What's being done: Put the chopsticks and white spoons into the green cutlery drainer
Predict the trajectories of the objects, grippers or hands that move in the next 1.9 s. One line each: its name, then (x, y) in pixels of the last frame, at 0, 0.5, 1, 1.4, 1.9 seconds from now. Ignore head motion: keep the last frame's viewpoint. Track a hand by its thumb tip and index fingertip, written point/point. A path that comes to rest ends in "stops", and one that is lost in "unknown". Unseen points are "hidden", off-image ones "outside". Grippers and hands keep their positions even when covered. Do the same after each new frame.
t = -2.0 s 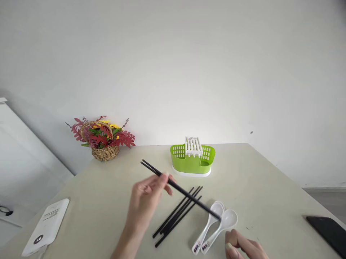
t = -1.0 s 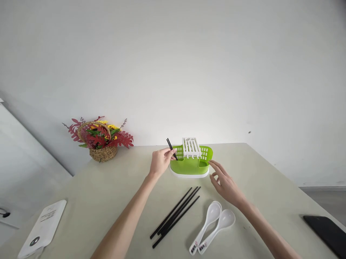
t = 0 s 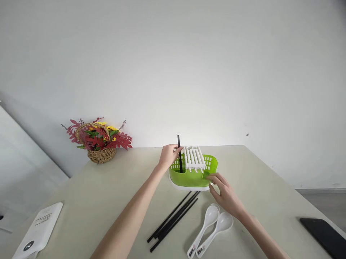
pair of black chopsticks: (170, 217) (170, 217) (176, 208) (174, 210) (166, 210)
left hand: (186, 146)/(183, 152) (171, 148)/(171, 145) (183, 206)/(184, 208) (177, 209)/(175, 206) (166, 212)/(169, 216)
right hand: (211, 185)/(205, 180) (224, 184)/(221, 178) (226, 188)/(223, 185) stops

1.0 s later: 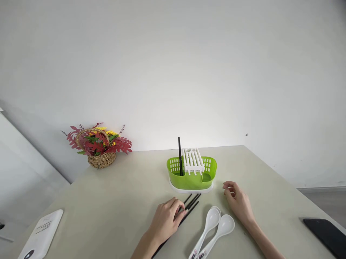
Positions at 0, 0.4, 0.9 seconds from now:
pair of black chopsticks: (177, 212) (175, 213) (167, 214)
left hand: (184, 210)/(185, 212) (178, 213)/(176, 210) (167, 216)/(171, 220)

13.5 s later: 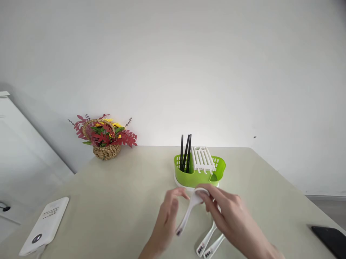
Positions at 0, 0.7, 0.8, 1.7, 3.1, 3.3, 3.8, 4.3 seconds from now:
white soup spoon: (190, 209) (175, 154) (175, 155) (173, 158) stops
white soup spoon: (217, 244) (217, 244) (217, 244) (217, 244) (222, 236) (222, 237) (216, 225) (186, 156)
right hand: (204, 195)/(198, 198) (185, 156)/(182, 159) (182, 159)/(179, 160) (168, 161)/(175, 166) (231, 220)/(236, 228) (229, 220)/(238, 229) (224, 196)/(234, 212) (203, 148)/(200, 152)

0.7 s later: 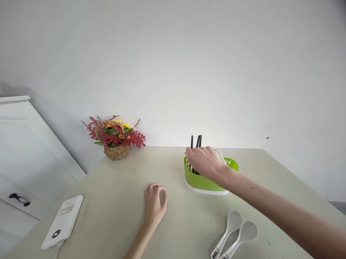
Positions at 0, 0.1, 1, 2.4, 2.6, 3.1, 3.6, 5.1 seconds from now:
white soup spoon: (238, 242) (238, 242) (238, 242) (237, 240) (238, 241) (234, 229) (200, 156) (189, 161)
right hand: (196, 156)/(194, 159) (194, 159)/(191, 160) (178, 161)/(186, 166) (246, 224)/(252, 232) (245, 223)/(254, 233) (241, 199)/(252, 216) (217, 148)/(214, 152) (190, 166)/(187, 161)

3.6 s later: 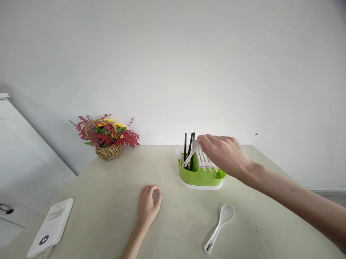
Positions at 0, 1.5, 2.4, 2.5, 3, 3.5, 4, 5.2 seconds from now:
white soup spoon: (192, 153) (181, 158) (182, 155) stops
white soup spoon: (219, 227) (219, 227) (219, 227) (219, 227) (214, 222) (204, 159) (184, 163) (182, 159)
left hand: (159, 191)/(161, 192) (159, 192)/(161, 193) (166, 181)/(168, 170) (169, 175)/(175, 160) (167, 173)/(180, 156) (163, 183)/(166, 175) (158, 185)/(160, 184) (160, 187)/(162, 186)
right hand: (208, 145)/(206, 149) (183, 164)/(180, 159) (231, 207)/(226, 200) (229, 207)/(226, 203) (225, 197)/(225, 205) (222, 147)/(219, 147) (202, 154)/(198, 162) (206, 165)/(203, 151)

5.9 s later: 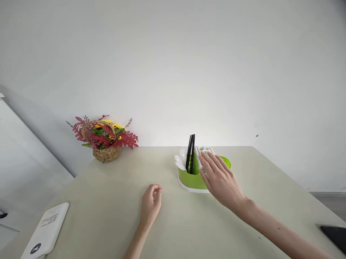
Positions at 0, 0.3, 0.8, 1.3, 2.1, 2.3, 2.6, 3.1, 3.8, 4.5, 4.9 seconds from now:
green cutlery drainer: (203, 173) (210, 170) (236, 161) (247, 158) stops
left hand: (159, 190)/(162, 190) (159, 190)/(162, 191) (160, 190)/(163, 191) (160, 192)/(163, 192) (165, 199)/(165, 208) (167, 203)/(168, 211) stops
right hand: (202, 172)/(198, 156) (210, 166)/(206, 151) (242, 154)/(238, 144) (256, 152)/(253, 141) (220, 191)/(216, 193) stops

